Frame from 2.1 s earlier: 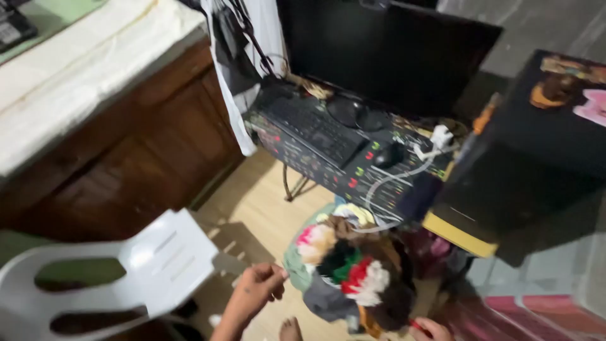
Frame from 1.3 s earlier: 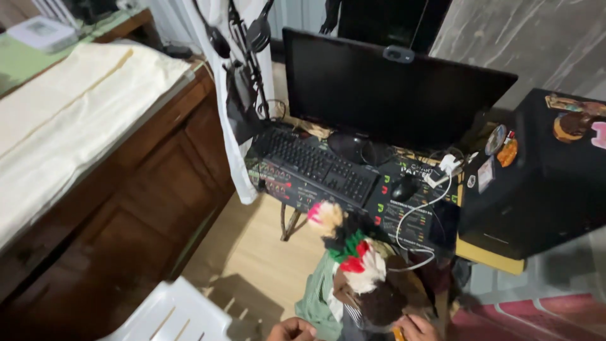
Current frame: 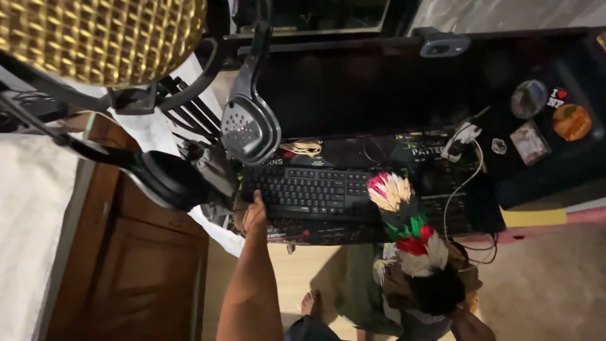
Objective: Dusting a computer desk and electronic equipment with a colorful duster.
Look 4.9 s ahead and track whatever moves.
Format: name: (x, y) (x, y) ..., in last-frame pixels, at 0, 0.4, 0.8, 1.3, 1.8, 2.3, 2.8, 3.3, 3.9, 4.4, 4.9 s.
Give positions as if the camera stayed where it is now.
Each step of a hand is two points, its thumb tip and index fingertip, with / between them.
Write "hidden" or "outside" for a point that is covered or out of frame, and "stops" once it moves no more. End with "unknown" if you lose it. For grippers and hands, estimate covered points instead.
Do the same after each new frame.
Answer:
multicolored feather duster with red handle: (419, 246) (414, 229) (416, 215) (399, 202) (383, 229) (417, 209) (433, 211) (423, 225) (424, 211) (434, 206) (458, 196)
black keyboard: (317, 192) (331, 203) (338, 213) (358, 233) (358, 242) (368, 248) (363, 235) (342, 240) (343, 238) (348, 235) (349, 230)
left hand: (258, 189)/(237, 197) (260, 209)/(242, 221) (264, 226)/(276, 238) (290, 260)/(305, 258) (290, 275)/(302, 269) (299, 273)/(308, 263) (291, 255)/(296, 245) (270, 262)/(282, 257) (269, 265)/(280, 256) (271, 265)/(282, 256) (269, 265)/(283, 262)
right hand: (453, 313)/(449, 307) (451, 291)/(448, 291) (446, 278)/(445, 275) (443, 267)/(439, 265) (455, 269)/(449, 262) (474, 270)/(467, 262) (487, 284)/(484, 272) (484, 293)/(479, 283) (464, 280)/(459, 268) (468, 271)/(464, 260) (495, 256)/(491, 245)

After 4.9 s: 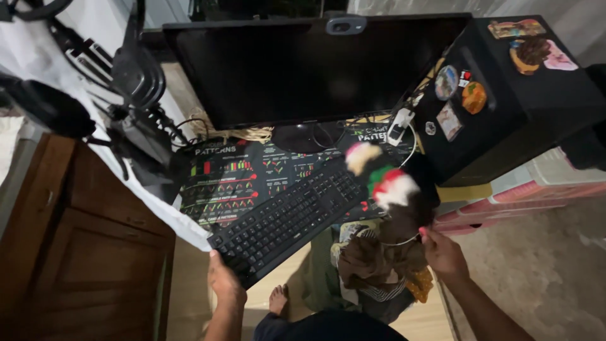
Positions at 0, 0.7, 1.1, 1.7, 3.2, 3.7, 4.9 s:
multicolored feather duster with red handle: (390, 185) (342, 166) (362, 153) (351, 147) (269, 190) (301, 171) (225, 187)
black keyboard: (289, 218) (286, 236) (288, 232) (290, 233) (291, 238) (289, 243) (291, 238)
left hand: (211, 255)/(228, 253) (204, 273)/(214, 266) (206, 269)/(223, 266) (206, 268)/(225, 267) (223, 277)/(237, 273) (220, 278)/(234, 274) (224, 275)/(239, 267)
right hand: (421, 237)/(419, 228) (373, 205)/(370, 199) (382, 201)/(379, 190) (379, 186)/(375, 181) (317, 219)/(313, 218) (344, 213)/(334, 205) (286, 203)/(274, 198)

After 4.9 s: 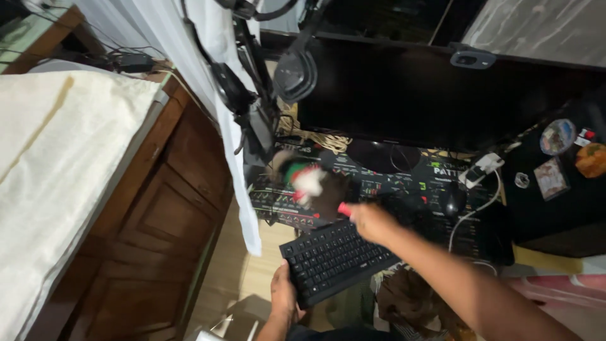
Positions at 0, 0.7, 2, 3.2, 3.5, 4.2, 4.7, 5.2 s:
multicolored feather duster with red handle: (307, 182) (393, 255) (399, 231) (435, 263) (416, 241) (401, 299) (442, 293) (405, 311)
left hand: (283, 261)/(296, 259) (276, 252)/(292, 250) (281, 251)/(293, 248) (274, 254)/(283, 255) (276, 258)/(288, 258) (278, 252)/(287, 252) (278, 249)/(288, 252) (281, 244)/(294, 248)
right hand: (359, 214)/(346, 206) (448, 326)/(445, 316) (430, 309)/(426, 295) (461, 334)/(464, 329) (455, 316)/(455, 310) outside outside outside

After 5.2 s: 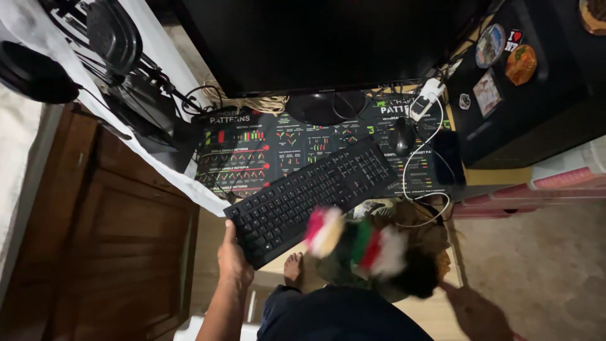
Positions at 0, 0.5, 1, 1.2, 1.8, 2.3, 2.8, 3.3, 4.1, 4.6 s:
multicolored feather duster with red handle: (371, 249) (446, 190) (472, 157) (458, 99) (481, 87) (481, 85) (446, 99) (437, 109) (435, 121) (387, 189)
black keyboard: (310, 200) (313, 202) (303, 198) (313, 199) (328, 179) (322, 168) (316, 168) (316, 164) (313, 154) (301, 156)
left hand: (228, 222)/(246, 221) (226, 214)/(248, 211) (206, 212)/(227, 212) (214, 195)/(230, 213) (221, 175)/(235, 173) (216, 171)/(223, 184) (220, 172)/(224, 173) (238, 164)/(235, 164) (219, 123)/(225, 144) (196, 114)/(219, 143)
right hand: (451, 298)/(445, 283) (483, 267)/(478, 261) (470, 231)/(463, 234) (448, 174)/(435, 176) (457, 157)/(446, 164) (451, 151)/(443, 158) (428, 156)/(417, 162) (407, 159)/(402, 160) (419, 181)/(410, 180) (398, 262)/(397, 254)

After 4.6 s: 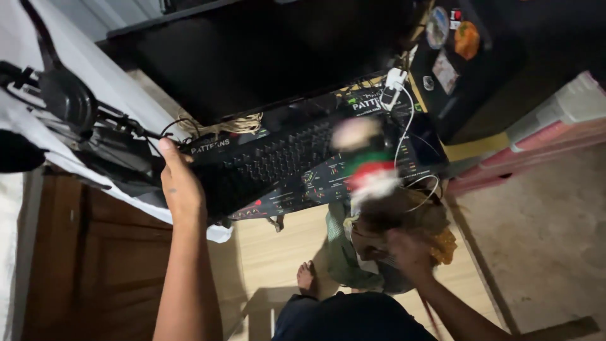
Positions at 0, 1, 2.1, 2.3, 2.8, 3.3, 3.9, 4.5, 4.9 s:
multicolored feather duster with red handle: (371, 177) (309, 193) (338, 176) (316, 266) (324, 261) (329, 226) (354, 196) (373, 174) (363, 184)
black keyboard: (275, 163) (270, 191) (278, 202) (277, 191) (273, 199) (277, 207) (278, 210) (277, 209) (265, 213)
left hand: (164, 143)/(194, 165) (175, 184)/(215, 187) (188, 227)/(221, 219) (189, 227)/(223, 222) (186, 243)/(216, 233) (190, 243)/(219, 233) (203, 244)/(222, 241) (202, 242)/(221, 237) (175, 243)/(196, 235)
right hand: (395, 245)/(393, 237) (361, 244)/(364, 248) (380, 230)/(383, 234) (386, 266)/(382, 260) (394, 262)/(392, 258) (398, 254)/(397, 251) (410, 236)/(414, 236) (411, 222)/(422, 198) (402, 238)/(401, 233)

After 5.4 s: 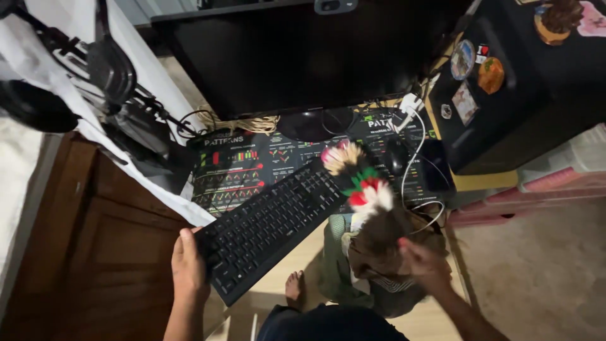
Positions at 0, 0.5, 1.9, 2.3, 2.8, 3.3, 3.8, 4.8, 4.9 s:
multicolored feather duster with red handle: (367, 194) (340, 135) (376, 119) (237, 82) (303, 58) (267, 59) (261, 45) (342, 124) (384, 20)
black keyboard: (273, 225) (283, 230) (291, 222) (291, 222) (293, 219) (292, 219) (297, 218) (291, 220) (288, 218)
left hand: (185, 232)/(205, 230) (202, 242)/(218, 239) (203, 231)/(219, 228) (205, 229)/(222, 227) (208, 227)/(224, 225) (208, 225)/(225, 223) (207, 224)/(223, 220) (206, 220)/(225, 219) (206, 218)/(225, 219)
right hand: (399, 252)/(399, 247) (361, 189)/(358, 185) (463, 134)/(462, 140) (331, 66)/(318, 61) (373, 102)/(370, 94) (328, 115)/(322, 104) (321, 128)/(319, 118) (427, 179)/(423, 163) (485, 120)/(482, 108)

